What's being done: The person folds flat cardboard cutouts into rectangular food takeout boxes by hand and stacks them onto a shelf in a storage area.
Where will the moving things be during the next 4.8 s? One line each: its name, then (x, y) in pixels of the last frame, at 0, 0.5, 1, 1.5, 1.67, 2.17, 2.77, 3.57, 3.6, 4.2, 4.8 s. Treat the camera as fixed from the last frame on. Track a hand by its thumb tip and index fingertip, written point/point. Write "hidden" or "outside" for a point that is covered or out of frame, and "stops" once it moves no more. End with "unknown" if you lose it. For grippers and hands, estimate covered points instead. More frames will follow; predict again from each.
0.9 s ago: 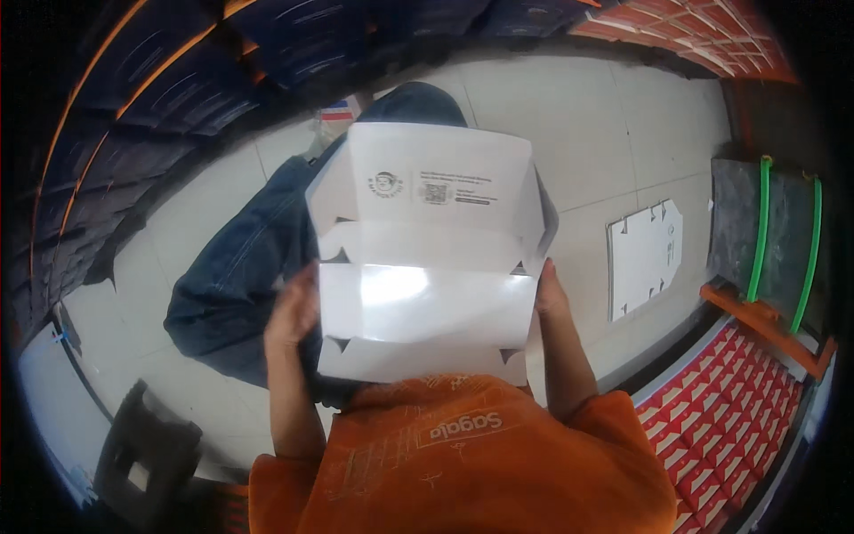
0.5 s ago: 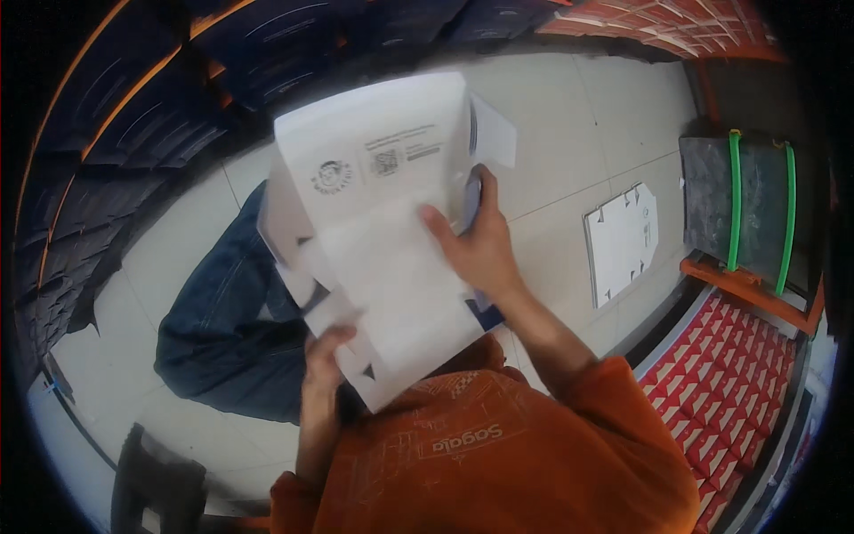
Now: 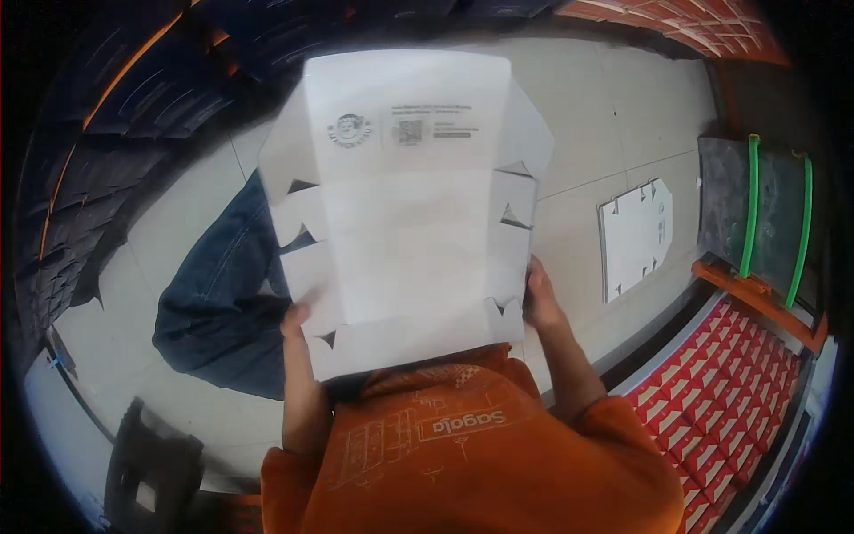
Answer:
stack of flat white box cutouts: (407, 220) (425, 209) (427, 204) (290, 267) (270, 291) (222, 314) stops
blue and white cardboard box cutout: hidden hidden hidden hidden hidden (296, 265) (284, 277) (331, 310) (337, 344) (304, 363) (304, 328)
left hand: (280, 322)/(318, 279) (298, 255)/(324, 224) (352, 212)/(335, 192) (259, 342)/(270, 324) (266, 338)/(247, 345) (356, 266)/(342, 258) (346, 297)/(359, 282) (346, 397)/(334, 383) (327, 400)/(325, 396) (291, 408)/(294, 405) (331, 374)/(335, 358)
right hand: (536, 273)/(504, 247) (533, 226)/(517, 206) (535, 188)/(500, 194) (397, 313)/(404, 274) (392, 296)/(393, 266) (393, 287)/(395, 255) (371, 345)/(366, 263) (359, 325)/(360, 266) (345, 304)/(346, 241) (383, 390)/(325, 342) (383, 431)/(365, 416)

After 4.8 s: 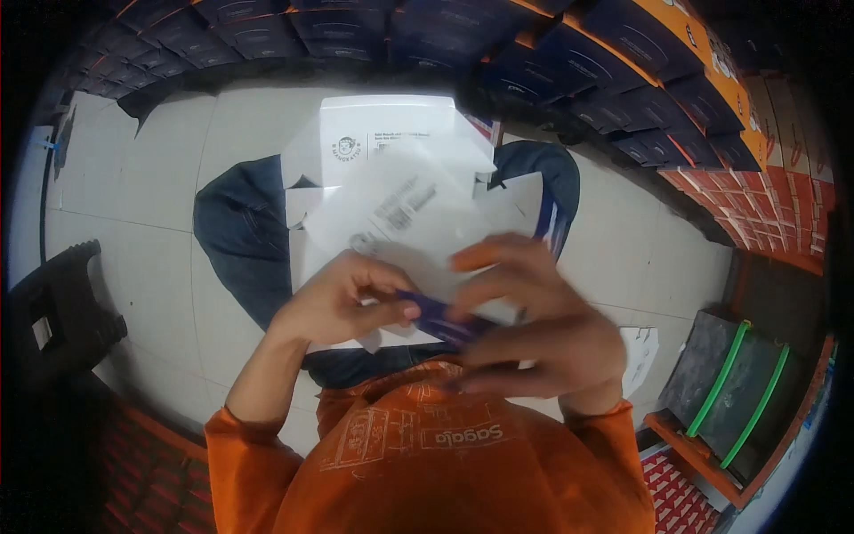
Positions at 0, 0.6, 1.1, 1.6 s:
blue and white cardboard box cutout: (440, 267) (378, 222) (382, 264) (387, 249)
left hand: (414, 325)/(420, 314) (347, 233)/(352, 194) (354, 217)/(356, 191) (400, 245)/(389, 215)
right hand: (476, 383)/(484, 357) (418, 353)/(422, 312) (424, 298)/(420, 258) (451, 287)/(422, 243)

